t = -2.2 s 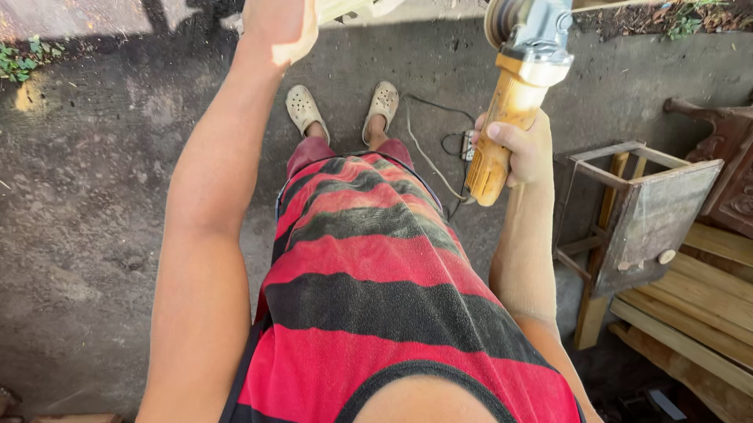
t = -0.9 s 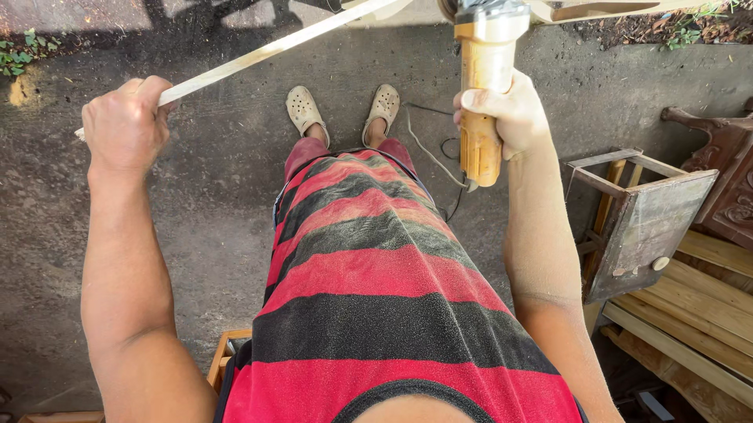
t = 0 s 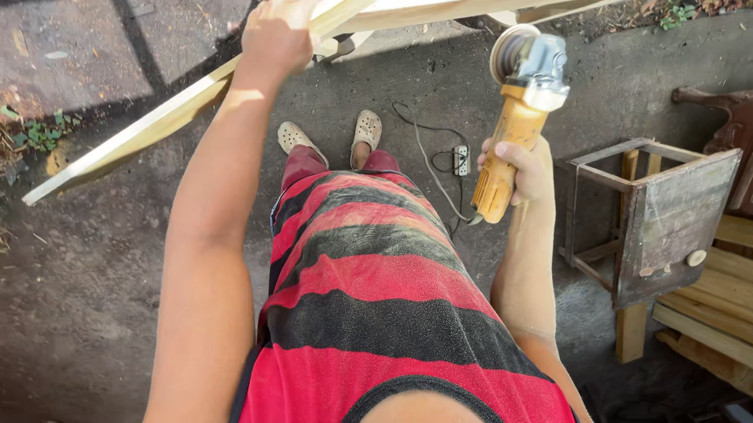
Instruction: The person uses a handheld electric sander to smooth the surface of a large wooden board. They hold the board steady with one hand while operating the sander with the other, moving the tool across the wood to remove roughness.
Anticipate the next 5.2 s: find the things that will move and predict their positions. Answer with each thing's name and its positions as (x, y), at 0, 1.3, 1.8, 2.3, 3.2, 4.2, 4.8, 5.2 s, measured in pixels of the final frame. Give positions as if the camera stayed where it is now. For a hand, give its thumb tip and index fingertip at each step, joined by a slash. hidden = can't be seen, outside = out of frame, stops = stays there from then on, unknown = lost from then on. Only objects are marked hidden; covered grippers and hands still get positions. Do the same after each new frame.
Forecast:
yellow electric sander: (521, 115) (372, 49) outside outside outside outside outside outside
long pale wooden board: (329, 16) (277, 6) outside outside outside outside outside outside
left hand: (306, 40)/(305, 10) (171, 44)/(188, 26) (178, 28)/(185, 13) outside outside outside outside outside
right hand: (503, 147)/(499, 129) (357, 100)/(362, 76) (557, 7)/outside (612, 21)/(609, 3) outside (604, 13)/outside outside outside

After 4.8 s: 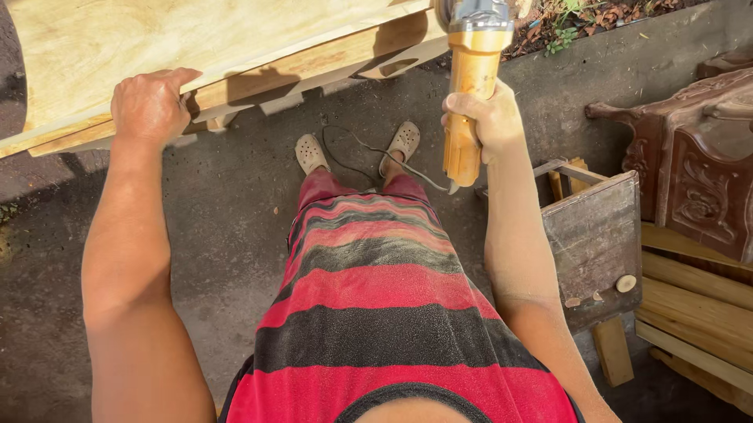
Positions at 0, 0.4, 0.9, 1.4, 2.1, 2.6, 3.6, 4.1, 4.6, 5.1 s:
yellow electric sander: (475, 68) (478, 73) (482, 63) (647, 29) (451, 73) (393, 140) (632, 76) (496, 104) (543, 32) (552, 43)
long pale wooden board: (212, 73) (212, 75) (234, 49) (248, 52) (194, 82) (241, 98) (260, 83) (275, 83) (264, 74) (250, 81)
left hand: (178, 98)/(194, 75) (223, 77)/(234, 69) (237, 66)/(240, 56) (230, 73)/(235, 64) (241, 73)/(240, 65) (206, 133)/(222, 86) (163, 143)/(180, 110) (168, 163)/(195, 117) (151, 154)/(163, 110) (152, 164)/(165, 120)
right hand: (450, 99)/(457, 83) (458, 107)/(463, 85) (464, 105)/(469, 84) (622, 48)/(617, 30) (435, 118)/(440, 95) (394, 182)/(391, 152) (615, 90)/(610, 80) (477, 135)/(482, 117) (513, 52)/(517, 47) (523, 61)/(523, 58)

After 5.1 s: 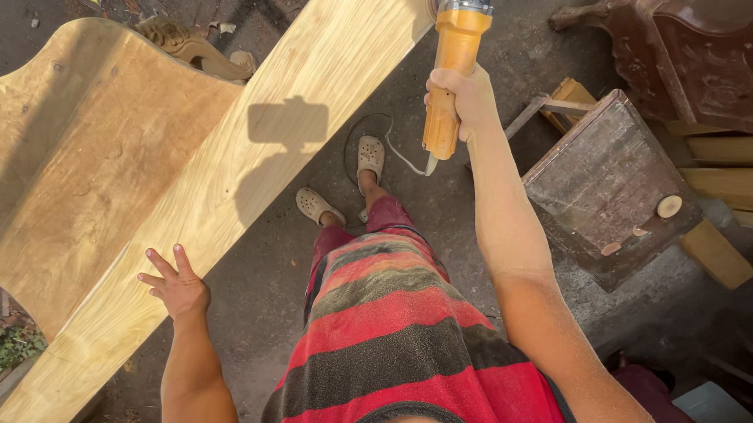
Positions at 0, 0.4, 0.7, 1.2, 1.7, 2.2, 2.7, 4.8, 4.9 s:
yellow electric sander: (458, 47) (453, 33) (421, 98) (484, 55) (378, 172) (343, 204) (263, 238) (258, 275) (251, 281)
long pale wooden board: (229, 176) (245, 191) (248, 180) (240, 185) (221, 202) (223, 198) hidden (230, 208) (241, 194)
left hand: (183, 281)/(178, 242) (201, 280)/(197, 245) (202, 278)/(198, 239) (200, 273)/(198, 233) (239, 197)/(230, 161) (199, 246)/(183, 218) unknown
right hand: (435, 79)/(439, 69) (438, 54)/(438, 46) (416, 127)/(419, 115) (471, 83)/(472, 74) (376, 205)/(377, 186) (347, 237)/(347, 216) (280, 265)/(274, 241) (283, 300)/(270, 273) (275, 304)/(263, 278)

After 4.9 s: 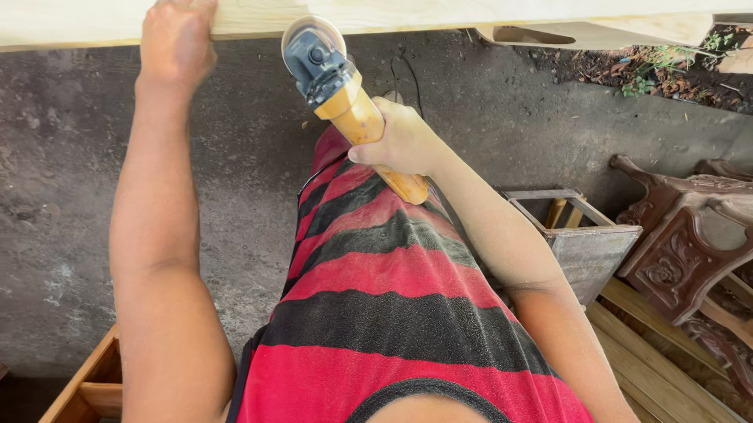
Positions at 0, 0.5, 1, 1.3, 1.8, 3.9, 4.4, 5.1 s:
yellow electric sander: (349, 109) (536, 102) (455, 155) (379, 137) (226, 99) (74, 84) (247, 95) (275, 112)
long pale wooden board: (382, 14) (377, 23) (329, 4) (338, 8) (279, 16) hidden (195, 14) outside
left hand: (190, 30)/(206, 17) (177, 32)/(191, 14) (266, 7)/outside (73, 33)/outside outside unknown
right hand: (355, 157)/(358, 119) (514, 131)/(514, 119) (436, 183)/(437, 170) (356, 166)/(362, 149) (221, 142)/(231, 108) (76, 128)/(98, 88) (219, 128)/(236, 107) (252, 135)/(259, 116)

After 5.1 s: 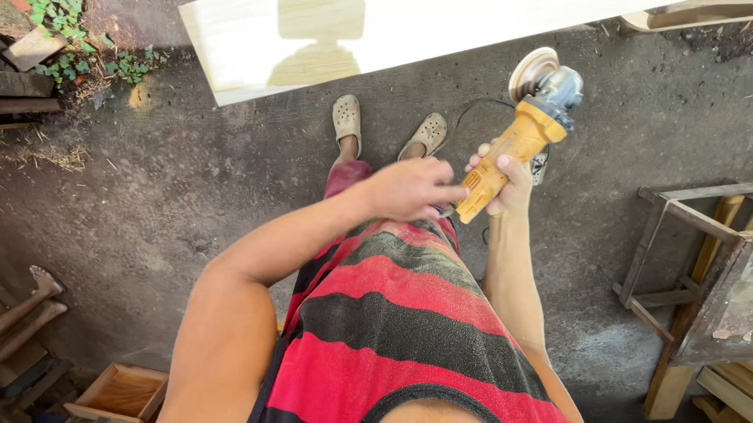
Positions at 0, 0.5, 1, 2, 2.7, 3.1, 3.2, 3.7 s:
yellow electric sander: (524, 135) (444, 139) (477, 167) (543, 85) (564, 62) (519, 80) (486, 84) (382, 90)
long pale wooden board: (518, 14) (518, 14) (476, 13) outside outside outside outside outside
left hand: (431, 212)/(458, 186) (342, 145)/(357, 116) (260, 27)/(251, 7) (482, 196)/(521, 163) (335, 99)/(304, 83) (320, 54)/(302, 28) (322, 53)/(305, 29) (338, 54)/(321, 43)
right hand: (504, 160)/(499, 143) (430, 155)/(426, 143) (465, 177)/(463, 169) (525, 111)/(521, 96) (545, 100)/(542, 84) (505, 141)/(502, 107) (475, 145)/(470, 111) (384, 150)/(387, 119)

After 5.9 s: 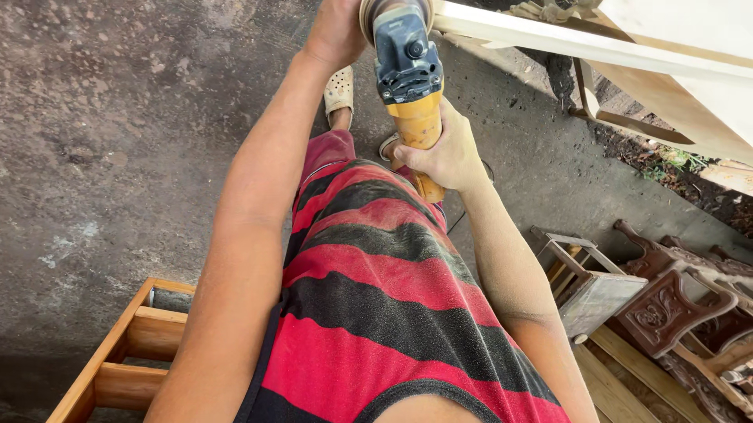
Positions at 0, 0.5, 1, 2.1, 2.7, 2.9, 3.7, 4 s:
yellow electric sander: (413, 103) (581, 133) (591, 153) (656, 124) outside (671, 143) (617, 84) (742, 118)
long pale wooden board: (647, 55) (573, 42) (586, 41) (594, 36) (621, 42) (586, 29) (605, 24) (612, 22)
left hand: (385, 13)/(387, 1) outside outside outside outside outside unknown
right hand: (401, 153)/(412, 109) (547, 161)/(547, 138) (559, 183)/(557, 159) (624, 152)/(619, 138) (733, 188)/(725, 170) (633, 173)/(634, 151) (581, 125)/(589, 98) (707, 141)/(702, 124)

